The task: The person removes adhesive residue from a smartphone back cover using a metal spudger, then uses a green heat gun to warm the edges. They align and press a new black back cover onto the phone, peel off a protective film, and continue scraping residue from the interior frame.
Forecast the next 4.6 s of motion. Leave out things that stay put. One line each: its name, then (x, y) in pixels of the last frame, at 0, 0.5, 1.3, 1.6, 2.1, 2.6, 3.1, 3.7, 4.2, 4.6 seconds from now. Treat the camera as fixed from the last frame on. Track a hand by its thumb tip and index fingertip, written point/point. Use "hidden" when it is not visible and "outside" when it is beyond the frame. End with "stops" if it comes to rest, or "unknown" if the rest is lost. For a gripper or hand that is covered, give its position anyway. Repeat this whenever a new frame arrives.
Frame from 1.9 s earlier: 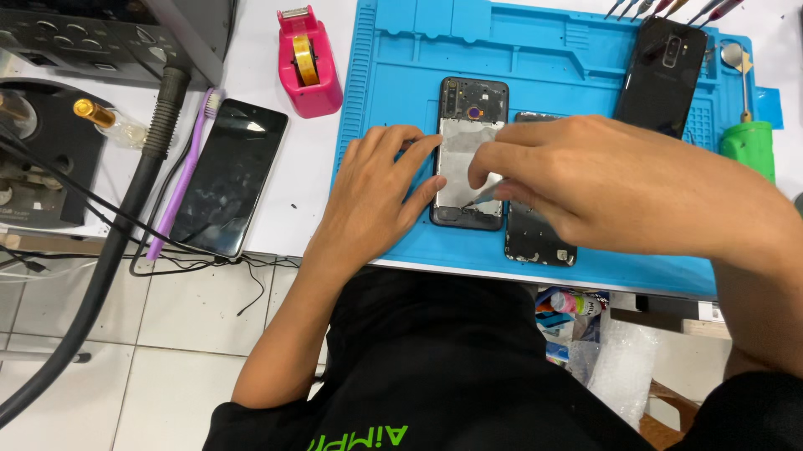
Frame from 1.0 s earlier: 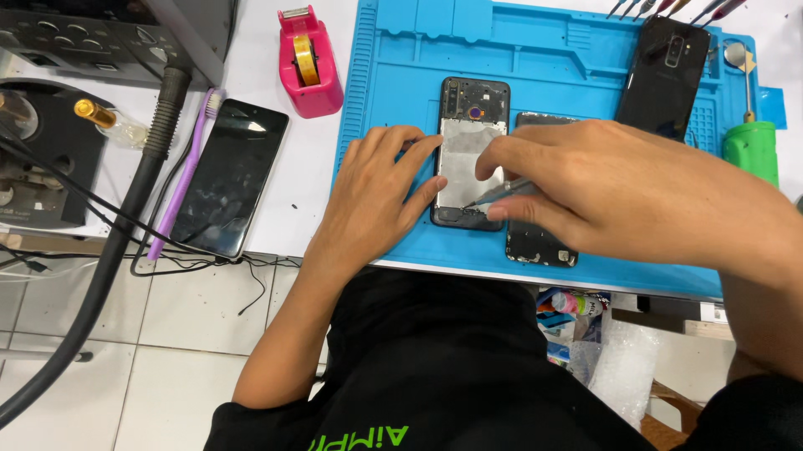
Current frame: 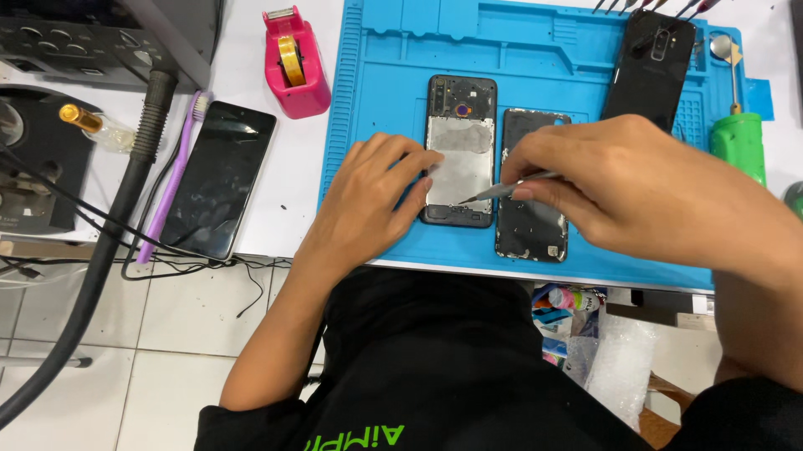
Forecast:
silver precision screwdriver: (517, 187) (510, 185) (478, 190) (487, 190) (506, 184) (588, 188) (577, 193) (443, 200) (433, 198) (428, 198)
left hand: (429, 186)/(437, 170) (426, 187)/(433, 168) (426, 188)/(430, 169) (426, 188)/(430, 169) (429, 189)/(433, 172) (506, 218)/(493, 213) (470, 199)/(471, 184) (443, 234)/(427, 152) stops
right hand: (524, 201)/(513, 192) (513, 197)/(502, 194) (497, 201)/(484, 198) (498, 207)/(492, 200) (512, 201)/(504, 192) (591, 204)/(583, 190) (595, 210)/(575, 196) (467, 212)/(473, 210) (450, 204)/(469, 206) (448, 196)/(478, 206)

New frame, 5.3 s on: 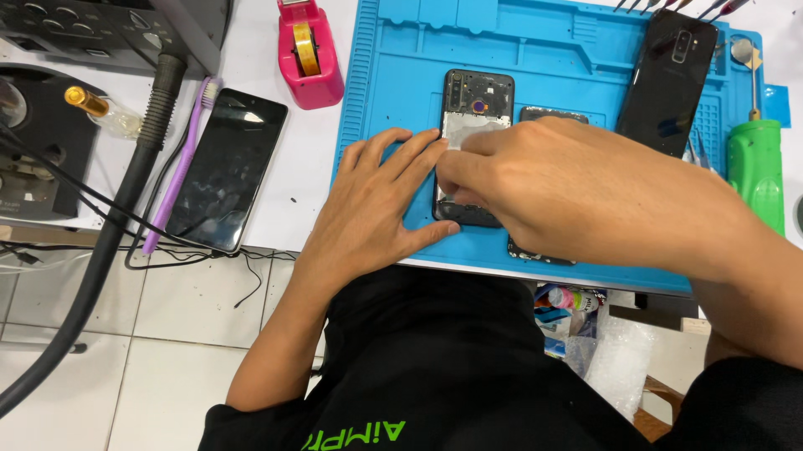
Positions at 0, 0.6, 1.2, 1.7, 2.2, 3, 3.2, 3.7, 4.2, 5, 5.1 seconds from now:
silver precision screwdriver: (450, 197) (471, 184) (476, 185) (469, 190) (492, 184) (478, 187) (465, 193) (459, 191) (466, 192) (592, 189) (630, 195)
left hand: (461, 233)/(446, 152) (462, 233)/(448, 149) (460, 231)/(448, 151) (461, 233)/(447, 150) (454, 229)/(449, 164) (455, 230)/(448, 162) (454, 230)/(447, 163) (454, 229)/(447, 164) (455, 229)/(448, 162) (518, 215)/(505, 212) (535, 218)/(519, 221)
right hand: (521, 200)/(475, 201) (462, 207)/(479, 185) (482, 209)/(466, 188) (484, 196)/(492, 205) (505, 196)/(492, 189) (491, 198)/(483, 192) (531, 192)/(480, 200) (544, 195)/(458, 190) (480, 201)/(496, 205) (593, 204)/(581, 190) (635, 211)/(614, 194)

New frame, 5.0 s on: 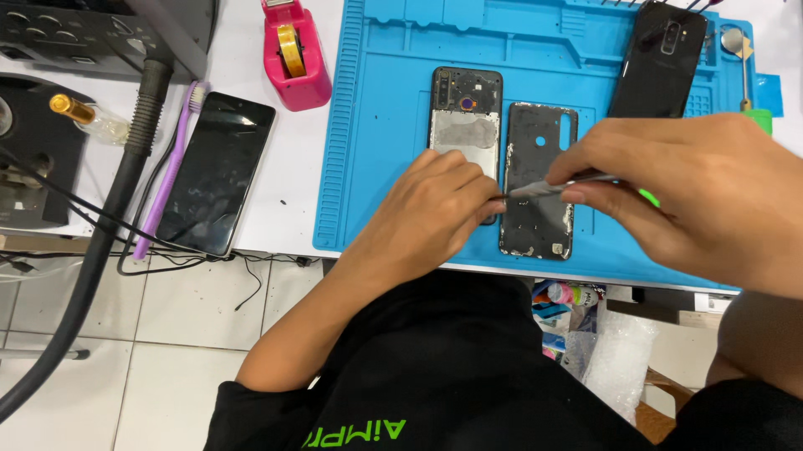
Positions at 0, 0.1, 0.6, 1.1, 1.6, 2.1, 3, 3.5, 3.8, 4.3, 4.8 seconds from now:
smartphone with back cover removed: (464, 142) (464, 142) (464, 142) (464, 142) (469, 140) (485, 128) (489, 134) (509, 151) (495, 153) (495, 173) (462, 166)
silver precision screwdriver: (571, 184) (609, 189) (693, 187) (669, 182) (627, 179) (626, 175) (625, 173) (629, 182) stops
left hand: (503, 212)/(490, 209) (520, 215)/(505, 218) (524, 205)/(517, 174) (516, 173)/(456, 105) (519, 174)/(463, 89) (508, 146)/(459, 74) (476, 163)/(488, 155) (479, 159)/(491, 139) (472, 162)/(487, 142) (504, 199)/(511, 155) (475, 167)/(489, 149)
right hand: (574, 200)/(563, 185) (616, 205)/(596, 189) (708, 205)/(700, 176) (681, 189)/(685, 185) (646, 193)/(652, 192) (638, 191)/(653, 187) (645, 189)/(662, 186) (556, 238)/(595, 144) (516, 244)/(545, 154) (523, 259)/(548, 173) (765, 194)/(705, 209)

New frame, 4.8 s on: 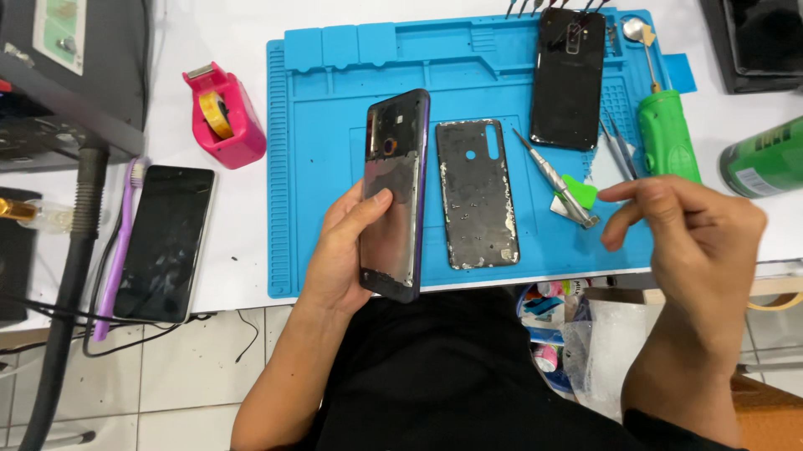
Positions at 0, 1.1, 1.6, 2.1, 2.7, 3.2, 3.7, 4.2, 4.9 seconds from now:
smartphone with back cover removed: (394, 194) (400, 197) (390, 194) (390, 210) (396, 212) (400, 212) (417, 216) (380, 191) (383, 192)
green rotary tool with metal needle: (669, 145) (669, 145) (779, 114) (705, 190) (669, 201) (667, 198) (699, 210) (767, 147) (682, 165)
left hand: (390, 200)/(406, 178) (398, 215)/(406, 178) (385, 211)/(395, 179) (387, 219)/(403, 194) (396, 221)/(405, 190) (404, 226)/(407, 191) (410, 224)/(413, 194) (376, 199)/(376, 171) (379, 200)/(379, 174)
right hand: (646, 181)/(608, 201) (654, 190)/(708, 167) (789, 189)/outside outside/(758, 168) (782, 297)/(744, 181) (795, 298)/(742, 180) outside/(778, 174) outside (663, 189)/(720, 174)

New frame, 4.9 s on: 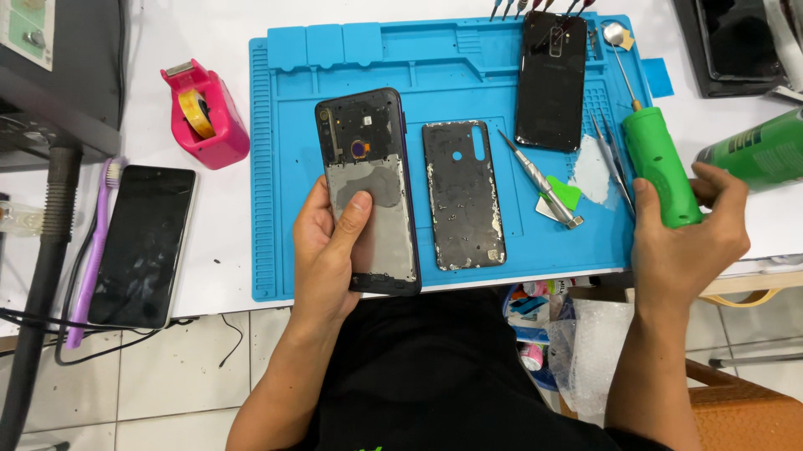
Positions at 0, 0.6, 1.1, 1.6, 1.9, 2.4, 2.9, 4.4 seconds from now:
smartphone with back cover removed: (369, 193) (368, 195) (394, 204) (415, 213) (414, 214) (412, 216) (408, 212) (396, 220)
small black SIM tray: hidden hidden hidden hidden hidden (471, 170) (470, 170) (454, 197)
left hand: (365, 201)/(365, 174) (365, 203)/(364, 176) (391, 220)/(385, 186) (410, 232)/(404, 206) (410, 231)/(403, 204) (408, 230)/(406, 201) (406, 223)/(403, 200) (371, 216)/(374, 164)
right hand: (643, 190)/(697, 176) (651, 192)/(705, 173) (491, 190)/(483, 166) (482, 173)/(473, 187) (479, 169)/(473, 186) (491, 175)/(481, 186) (469, 171)/(465, 139) (461, 215)/(469, 160)

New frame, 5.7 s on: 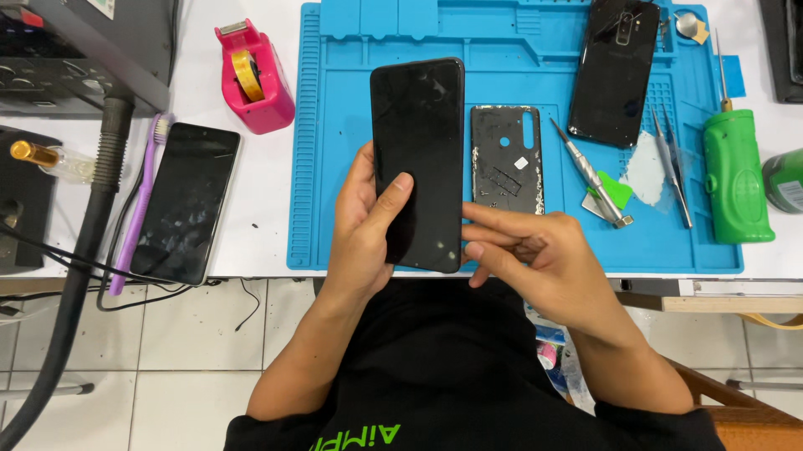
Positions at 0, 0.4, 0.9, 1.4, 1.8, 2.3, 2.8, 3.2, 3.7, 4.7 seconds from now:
smartphone with back cover removed: (419, 164) (418, 164) (413, 163) (408, 163) (413, 166) (413, 170) (414, 171) (430, 181) (443, 196) (461, 214)
left hand: (403, 178)/(400, 144) (402, 180)/(400, 144) (401, 179)/(399, 143) (398, 179)/(393, 138) (401, 181)/(396, 137) (400, 187)/(398, 141) (404, 191)/(402, 150) (408, 197)/(407, 158) (424, 215)/(428, 167) (446, 224)/(451, 185)
right hand: (477, 258)/(458, 215) (471, 255)/(455, 218) (463, 250)/(451, 216) (464, 242)/(448, 232) (464, 242)/(445, 241) (460, 245)/(446, 252) (463, 237)/(447, 227) (472, 225)/(463, 176) (505, 175)/(509, 93) (550, 163)/(536, 140)

